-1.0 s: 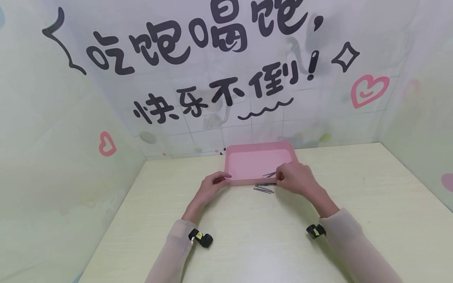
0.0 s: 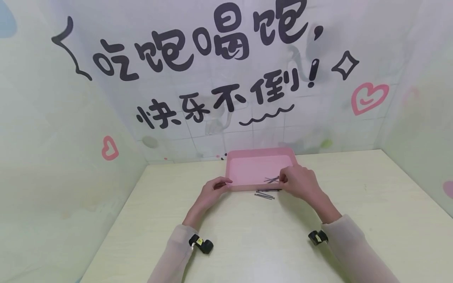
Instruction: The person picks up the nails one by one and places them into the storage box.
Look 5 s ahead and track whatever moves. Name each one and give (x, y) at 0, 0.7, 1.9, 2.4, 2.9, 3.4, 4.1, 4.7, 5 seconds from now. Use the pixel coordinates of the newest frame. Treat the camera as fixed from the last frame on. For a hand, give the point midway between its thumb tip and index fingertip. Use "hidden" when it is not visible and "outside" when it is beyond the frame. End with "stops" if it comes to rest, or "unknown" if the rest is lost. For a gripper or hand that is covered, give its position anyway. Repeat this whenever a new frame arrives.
right hand: (275, 183) (278, 179) (267, 187) (268, 197) (273, 198) (276, 199) (281, 195) (277, 194) (276, 194)

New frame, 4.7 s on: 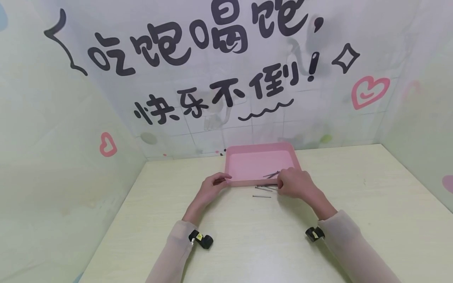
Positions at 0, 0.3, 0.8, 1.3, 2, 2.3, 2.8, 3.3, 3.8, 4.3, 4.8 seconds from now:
thin metal nail: (272, 189) (272, 188) (270, 185) (272, 180) (274, 174) (275, 171) (276, 168) hidden hidden hidden hidden
right hand: (276, 190) (275, 190) (273, 188) (274, 183) (275, 178) (276, 175) (277, 172) (275, 169) (266, 181) (262, 192) (262, 197)

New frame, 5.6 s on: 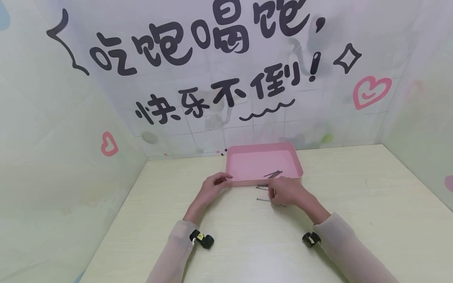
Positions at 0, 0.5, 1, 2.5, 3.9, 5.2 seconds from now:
thin metal nail: (265, 200) (266, 200) (266, 201) (265, 188) (273, 171) hidden
right hand: (266, 200) (266, 200) (267, 200) (265, 190) (275, 176) (269, 179)

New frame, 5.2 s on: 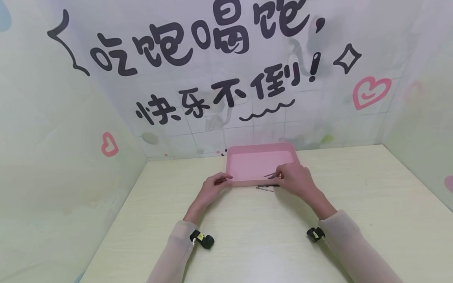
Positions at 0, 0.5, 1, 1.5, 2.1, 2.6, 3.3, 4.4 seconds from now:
right hand: (269, 179) (263, 191) (266, 193) (267, 195) (273, 195) (271, 196) (268, 194) (266, 190)

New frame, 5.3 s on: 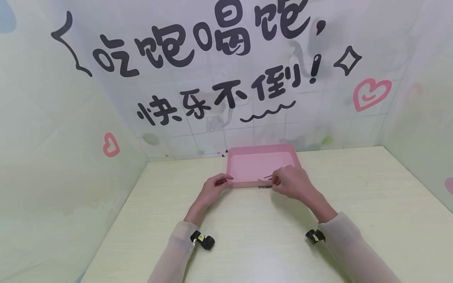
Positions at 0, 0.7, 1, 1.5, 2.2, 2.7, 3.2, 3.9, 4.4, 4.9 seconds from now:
thin metal nail: (266, 181) (270, 176) (271, 174) (274, 170) (271, 174) stops
right hand: (268, 184) (270, 181) (272, 179) (276, 176) (279, 171) (269, 181) (268, 189) (268, 193) (267, 195) (269, 197)

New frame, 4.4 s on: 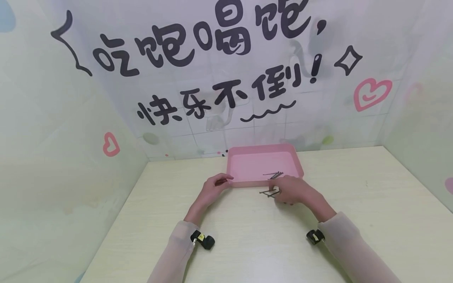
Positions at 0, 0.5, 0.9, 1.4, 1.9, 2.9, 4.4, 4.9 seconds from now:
dark metal nail: (275, 193) (273, 195) (273, 197) (273, 195) (273, 192) (271, 185) (278, 172) (278, 170)
right hand: (267, 195) (269, 196) (272, 197) (269, 197) (268, 194) (267, 187) (272, 174) (272, 172)

